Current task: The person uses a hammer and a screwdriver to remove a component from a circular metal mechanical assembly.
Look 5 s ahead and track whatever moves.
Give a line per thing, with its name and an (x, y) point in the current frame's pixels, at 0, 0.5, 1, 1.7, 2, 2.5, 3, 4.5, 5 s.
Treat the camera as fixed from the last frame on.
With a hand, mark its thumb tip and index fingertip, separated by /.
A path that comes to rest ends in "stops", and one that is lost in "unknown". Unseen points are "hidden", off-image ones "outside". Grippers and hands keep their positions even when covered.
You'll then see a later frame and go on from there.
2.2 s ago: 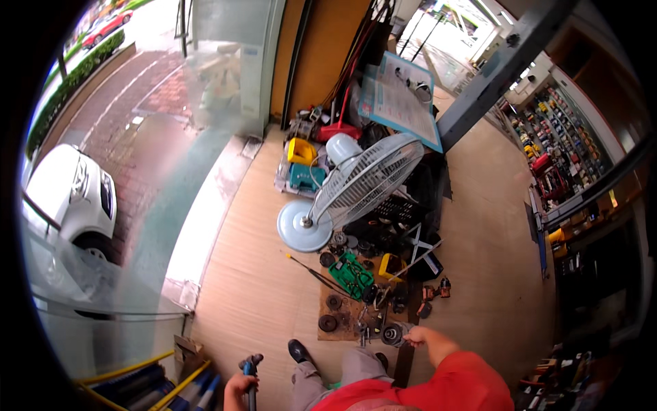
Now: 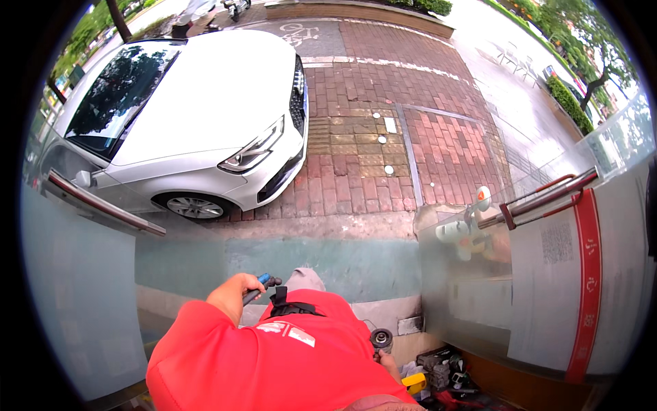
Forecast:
ball-peen hammer with metal handle: (257, 292) (269, 261) (299, 183) (340, 136) (348, 112) (348, 96) (350, 79) (291, 31) (259, 27)
blue-handled screwdriver: (261, 281) (278, 248) (304, 173) (345, 130) (351, 106) (349, 92) (348, 76) (289, 31) (256, 27)
circular metal mechanical assembly: hidden (391, 291) (399, 233) (427, 173) (424, 140) (418, 97) (412, 68) (325, 21) (295, 15)
left hand: (265, 292)/(262, 293) (281, 256)/(280, 259) (308, 181)/(305, 183) (349, 135)/(346, 138) (354, 111)/(352, 113) (357, 96)/(355, 99) (355, 77)/(354, 80) (292, 30)/(293, 31) (261, 26)/(261, 27)

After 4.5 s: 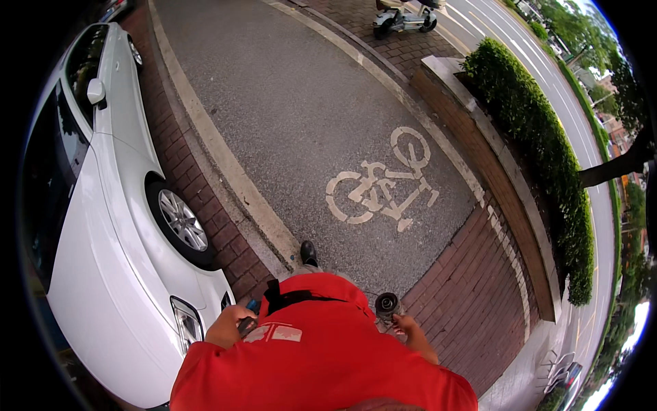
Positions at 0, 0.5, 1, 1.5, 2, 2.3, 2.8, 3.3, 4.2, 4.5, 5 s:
ball-peen hammer with metal handle: (246, 323) (243, 202) (255, 125) (248, 62) (251, 30) (252, 17) outside outside outside outside outside
blue-handled screwdriver: (251, 307) (243, 192) (258, 119) (251, 59) (253, 29) (255, 16) outside outside outside outside outside
circular metal mechanical assembly: (387, 306) (385, 198) (377, 109) (352, 59) (334, 27) (329, 7) outside outside outside outside outside
left hand: (259, 313)/(256, 316) (251, 198)/(249, 203) (259, 127)/(260, 128) (254, 61)/(252, 64) (257, 29)/(254, 32) (258, 15)/(256, 18) outside outside outside outside outside
right hand: (394, 316)/(392, 323) (383, 227)/(387, 234) (382, 120)/(384, 126) (351, 71)/(354, 75) (339, 33)/(341, 34) (334, 13)/(335, 14) (315, 0)/(317, 1) outside outside outside outside

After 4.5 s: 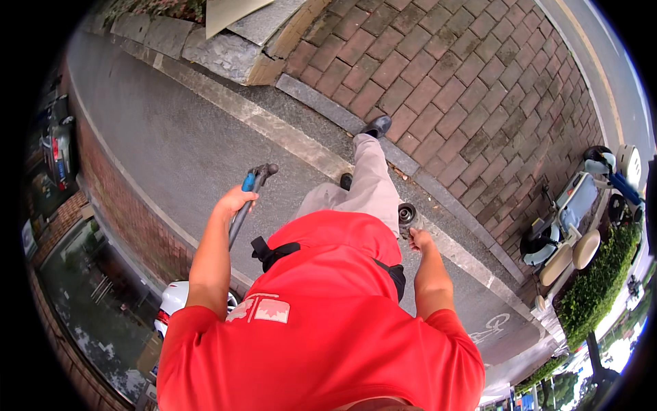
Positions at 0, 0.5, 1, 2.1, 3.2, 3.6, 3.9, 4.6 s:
ball-peen hammer with metal handle: (247, 201) (326, 91) (349, 41) (413, 40) (439, 49) (430, 44) (415, 41) (419, 40)
blue-handled screwdriver: (248, 187) (320, 83) (344, 29) (403, 34) stops
circular metal mechanical assembly: (408, 216) (409, 118) (386, 38) (385, 45) stops
left hand: (257, 196)/(254, 198) (328, 74)/(334, 75) (356, 30)/(358, 31) (408, 43)/(411, 40) (415, 44)/(414, 42) (415, 40)/(413, 38) (415, 43)/(411, 42) (415, 44)/(409, 42)
right hand: (409, 228)/(408, 239) (412, 126)/(412, 135) (390, 50)/(387, 55) (415, 27)/(413, 28) (429, 45)/(442, 39) (419, 42)/(428, 35) (411, 40)/(415, 28) (412, 40)/(417, 30)

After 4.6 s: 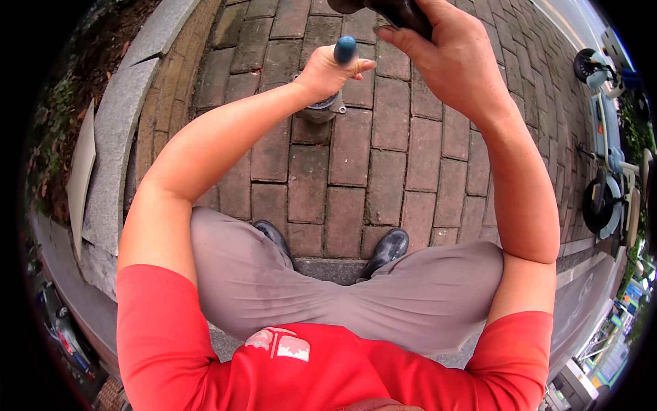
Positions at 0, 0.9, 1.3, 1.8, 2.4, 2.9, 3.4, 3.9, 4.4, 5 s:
ball-peen hammer with metal handle: (413, 18) (412, 28) (424, 39) (434, 31) (459, 32) (445, 54) (439, 59) (430, 96) (430, 89) (433, 65)
blue-handled screwdriver: (343, 54) (344, 54) (356, 59) (365, 64) (369, 60) (362, 65) (358, 69) (381, 128) (338, 124) (331, 60)
left hand: (372, 65)/(356, 71) (372, 67)/(352, 76) (379, 71)/(360, 80) (379, 74)/(362, 82) (385, 76)/(364, 82) (376, 80)/(358, 87) (374, 85)/(355, 91) (373, 136)/(368, 132) (341, 139)/(335, 118) (357, 78)/(338, 76)
right hand: (392, 33)/outside (392, 42)/(385, 4) (411, 51)/(406, 23) (411, 44)/(409, 14) (438, 35)/(450, 7) (423, 55)/(425, 35) (418, 62)/(424, 31) (409, 94)/(416, 78) (409, 88)/(418, 78) (408, 66)/(418, 43)

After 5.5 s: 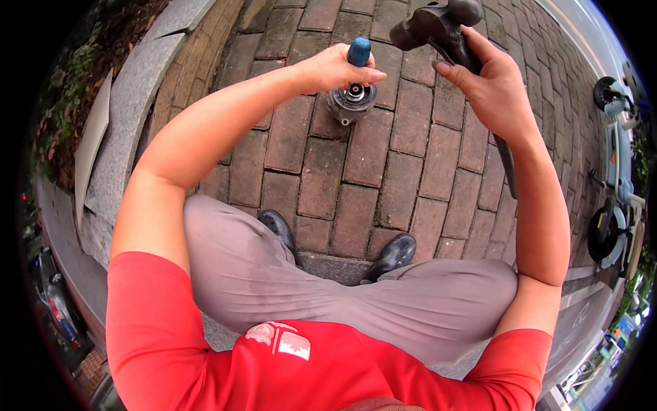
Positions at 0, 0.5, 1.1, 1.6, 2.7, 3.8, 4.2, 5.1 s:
ball-peen hammer with metal handle: (466, 60) (405, 67) (414, 4) (363, 26) (391, 82) (397, 71) (414, 68) (386, 85)
blue-handled screwdriver: (357, 59) (334, 57) (341, 65) (332, 64) (310, 77) (344, 79) (356, 90) (321, 161)
left hand: (382, 78)/(369, 79) (362, 74)/(351, 76) (364, 81)/(351, 82) (361, 74)/(349, 78) (328, 77)/(331, 81) (358, 98)/(354, 94) (371, 102)/(363, 97) (322, 157)/(325, 154)
right hand: (438, 65)/(453, 25) (399, 75)/(406, 46) (384, 22)/(398, 2) (364, 48)/(367, 17) (389, 94)/(395, 74) (396, 85)/(404, 70) (410, 88)/(405, 53) (391, 99)/(392, 72)

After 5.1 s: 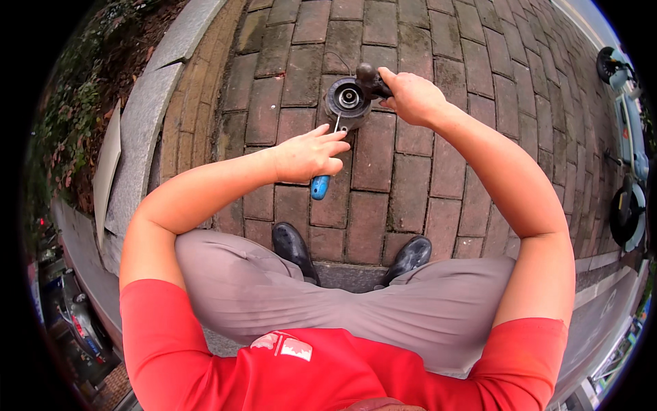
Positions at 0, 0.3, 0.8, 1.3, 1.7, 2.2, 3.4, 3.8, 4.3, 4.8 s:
ball-peen hammer with metal handle: (380, 88) (376, 84) (377, 83) (422, 25) (415, 65) (404, 83) (380, 88) (382, 90) (385, 86) (439, 87)
blue-handled screwdriver: (324, 171) (317, 96) (326, 89) (341, 96) (346, 97) hidden (351, 159) (364, 181) (375, 133) (385, 109)
left hand: (325, 167)/(328, 163) (346, 104)/(337, 104) (354, 98)/(341, 101) (362, 108)/(348, 109) (364, 108)/(353, 104) (366, 107)/(358, 101) (343, 156)/(341, 150) (364, 178)/(360, 169) (375, 135)/(367, 128) (374, 112)/(376, 111)
right hand: (386, 102)/(385, 75) (380, 97)/(387, 80) (379, 97)/(386, 80) (387, 52)/outside (395, 103)/(387, 42) (403, 110)/(389, 63) (392, 100)/(384, 75) (392, 102)/(384, 74) (391, 100)/(386, 72) (423, 102)/(437, 88)

